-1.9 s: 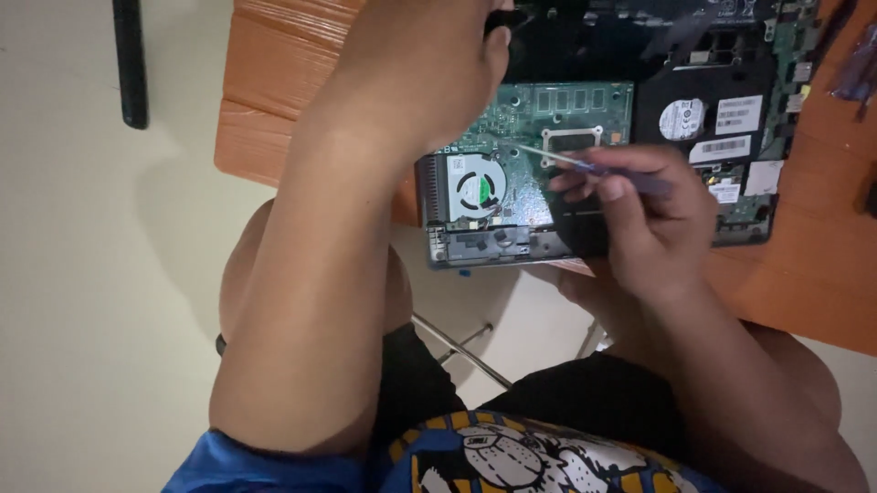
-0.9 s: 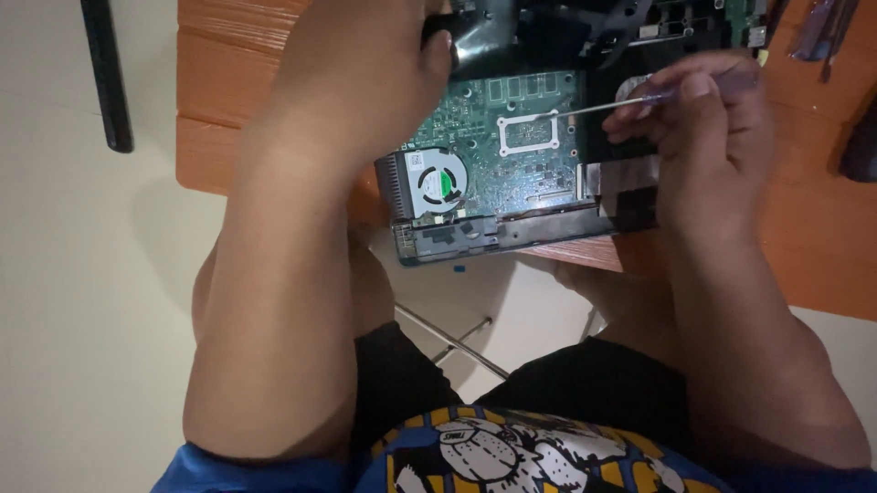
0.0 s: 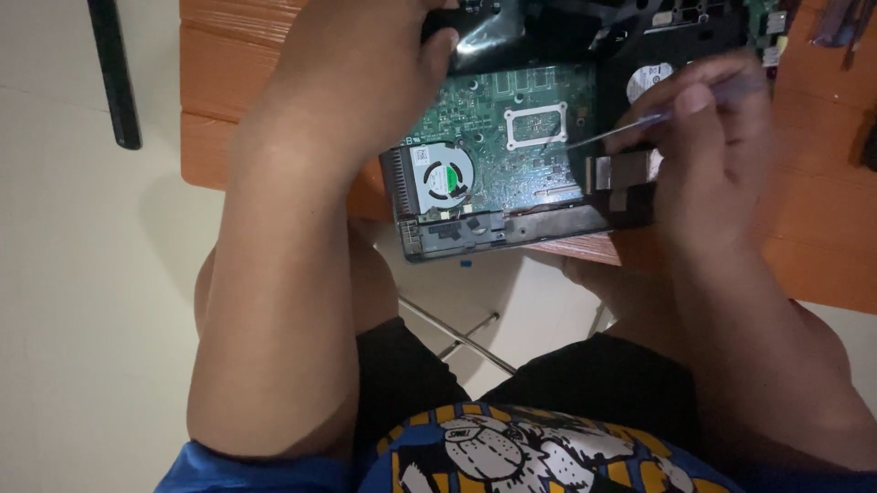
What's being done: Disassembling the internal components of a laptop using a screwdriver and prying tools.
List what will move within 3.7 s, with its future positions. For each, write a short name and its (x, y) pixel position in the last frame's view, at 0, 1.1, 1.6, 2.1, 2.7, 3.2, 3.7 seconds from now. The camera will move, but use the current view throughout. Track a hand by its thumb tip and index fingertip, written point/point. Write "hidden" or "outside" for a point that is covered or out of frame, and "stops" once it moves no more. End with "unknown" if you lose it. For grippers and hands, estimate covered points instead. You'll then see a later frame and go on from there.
black plastic insulating sheet: (528, 33) (521, 37) (518, 24) (527, 22) (530, 26) (530, 32) (531, 80)
small screwdriver with translucent purple handle: (658, 119) (653, 136) hidden hidden outside outside outside
left hand: (431, 42)/(437, 22) (428, 48)/(437, 20) (430, 48)/(438, 9) (430, 43)/(442, 4) (431, 45)/(447, 5) (436, 47)/(450, 7) (431, 114)/(438, 96)
right hand: (693, 93)/(686, 86) (658, 143)/(669, 115) unknown

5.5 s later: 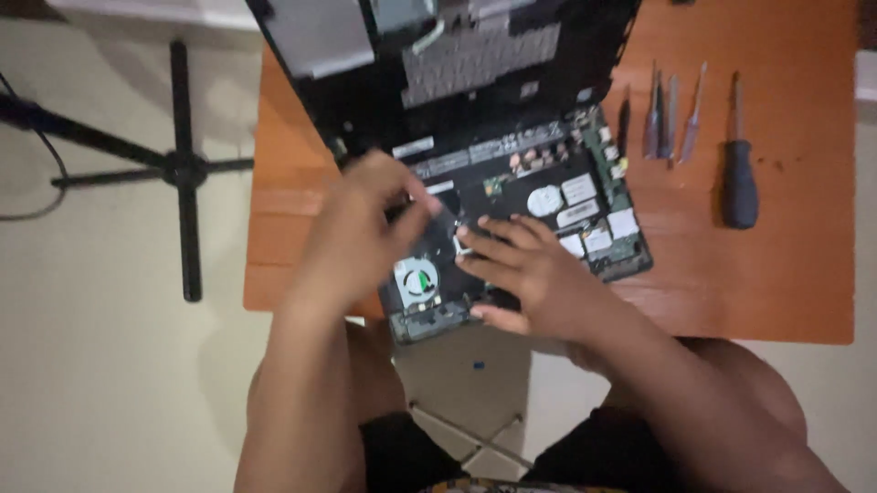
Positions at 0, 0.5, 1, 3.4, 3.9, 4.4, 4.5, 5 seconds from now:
black plastic insulating sheet: (459, 226) (466, 192) (453, 194) stops
black precision screwdriver with yellow cap: (623, 126) (623, 126) (623, 126) (623, 126) (623, 126) (623, 126) (623, 126) (642, 72)
right hand: (479, 315)/(464, 261) (497, 294)/(489, 244) (502, 313)/(487, 260) unknown

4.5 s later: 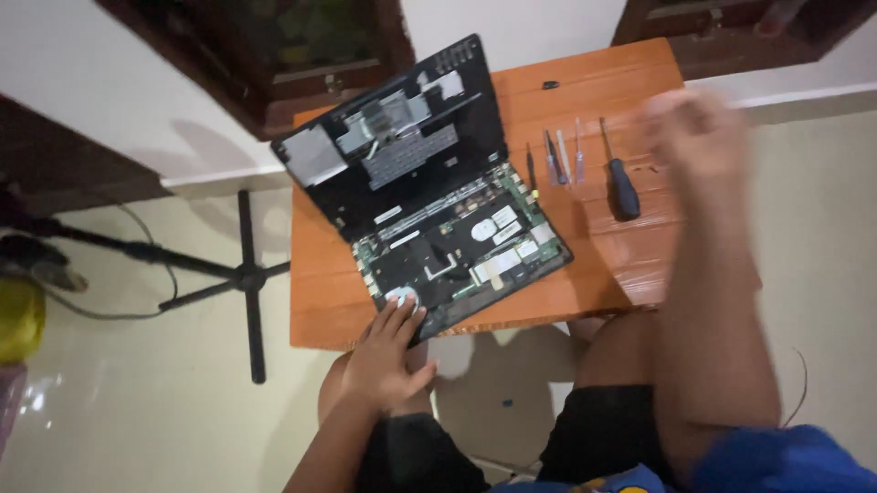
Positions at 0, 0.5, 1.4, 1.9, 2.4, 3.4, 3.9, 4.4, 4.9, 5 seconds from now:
black precision screwdriver with yellow cap: (530, 168) (525, 168) (658, 210) (712, 246) (666, 222) (651, 213) (690, 228) (753, 288) (725, 299) (729, 296)
left hand: (433, 366)/(420, 312) (435, 361)/(418, 315) (421, 383)/(427, 321) (409, 371)/(419, 324) (405, 368)/(415, 323) (395, 368)/(415, 324) stops
right hand: (673, 122)/(667, 121) (524, 181)/(534, 183) (675, 230)/(639, 227) (716, 263)/(703, 243) (673, 266)/(694, 231) (668, 261)/(696, 227) (708, 239)/(715, 228) (785, 296)/(712, 266) (704, 313)/(729, 290) (707, 312)/(743, 290)

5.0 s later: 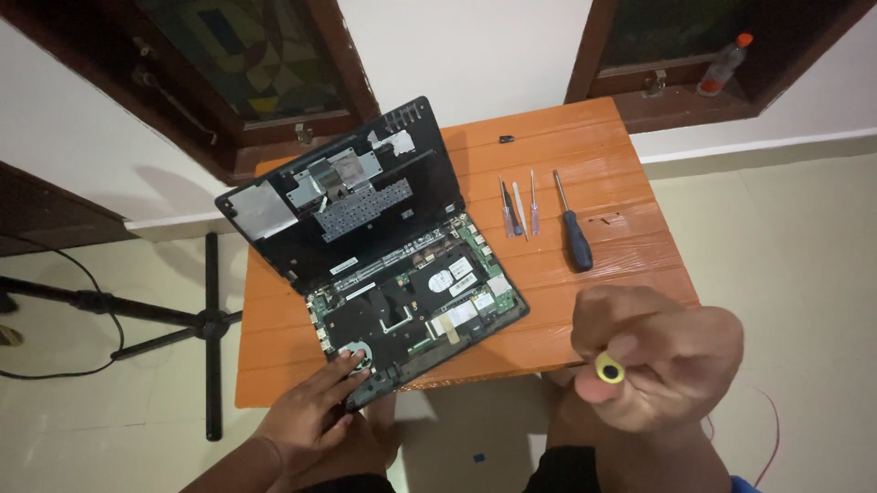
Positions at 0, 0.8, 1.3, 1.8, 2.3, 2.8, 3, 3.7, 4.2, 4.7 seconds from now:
black precision screwdriver with yellow cap: (610, 367) (640, 371) (661, 379) (680, 386) (675, 388) (674, 381) (676, 381) (691, 325) (696, 296) (708, 303)
right hand: (584, 387)/(623, 360) (633, 354)/(626, 344) (639, 397)/(686, 357) (694, 411)/(661, 371) (723, 414)/(651, 366) (671, 406)/(705, 360) (675, 402)/(699, 361) (673, 314)/(668, 317) (734, 306)/(696, 280) (722, 297)/(687, 298)

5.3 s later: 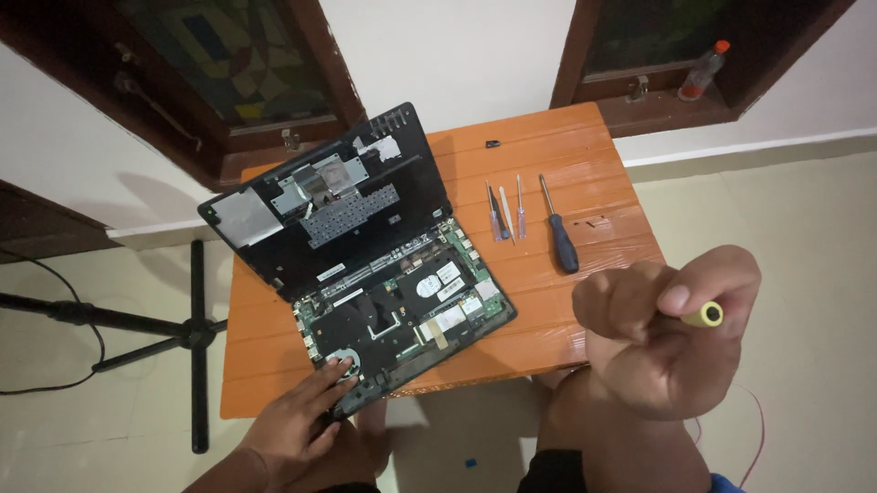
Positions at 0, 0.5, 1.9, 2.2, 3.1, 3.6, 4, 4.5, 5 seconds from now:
black precision screwdriver with yellow cap: (699, 315) (692, 314) (659, 285) (611, 281) (513, 233) (455, 288) stops
left hand: (331, 427)/(351, 381) (336, 424)/(353, 379) (327, 434)/(348, 384) (328, 433)/(346, 384) (338, 428)/(348, 386) (342, 425)/(352, 384) (344, 421)/(353, 384) (344, 423)/(354, 383) (288, 337)/(263, 316)
right hand: (713, 312)/(679, 306) (726, 318)/(684, 301) (695, 292)/(642, 259) (675, 253)/(644, 236) (501, 238)/(501, 239) (450, 300)/(448, 283) (444, 302)/(454, 289) (442, 298)/(457, 284) (449, 297)/(460, 284)

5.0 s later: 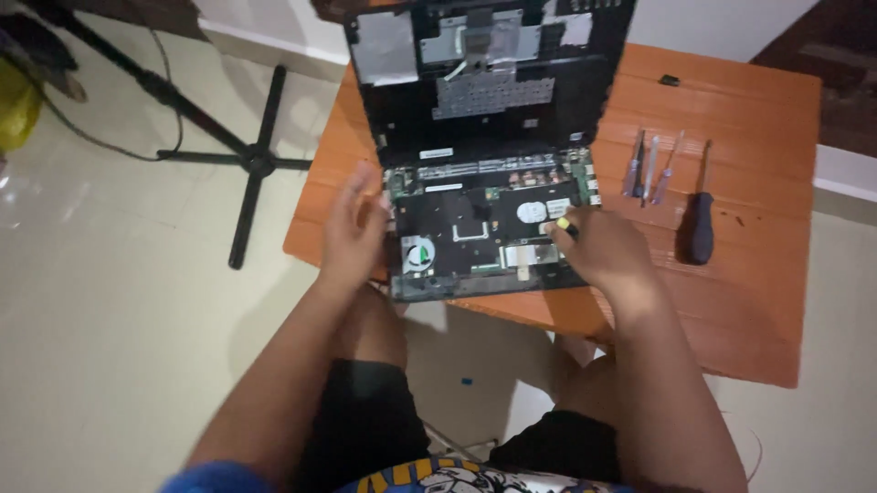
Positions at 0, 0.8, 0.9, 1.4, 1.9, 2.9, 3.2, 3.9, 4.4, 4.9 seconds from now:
open black laptop: (489, 175) (490, 184) (490, 185) (492, 183) (490, 188) (486, 185) (485, 186) (482, 192) (483, 197) (488, 196)
black precision screwdriver with yellow cap: (569, 229) (628, 211) (629, 209) (614, 212) (614, 215) (574, 228) (530, 254) (493, 279) stops
left hand: (384, 203)/(363, 171) (364, 114)/(388, 127) (363, 112)/(390, 126) (369, 113)/(402, 147) (365, 114)/(406, 126) (358, 111)/(384, 107) (363, 107)/(394, 118) (367, 114)/(401, 132) (376, 128)/(407, 139) (378, 139)/(402, 147)
right hand: (557, 232)/(568, 223) (602, 214)/(608, 207) (604, 213)/(609, 205) (570, 227)/(606, 209) (577, 224)/(605, 213) (558, 233)/(563, 205) (512, 260)/(527, 226) (470, 311)/(501, 236) (468, 317)/(479, 245) (464, 308)/(477, 241)

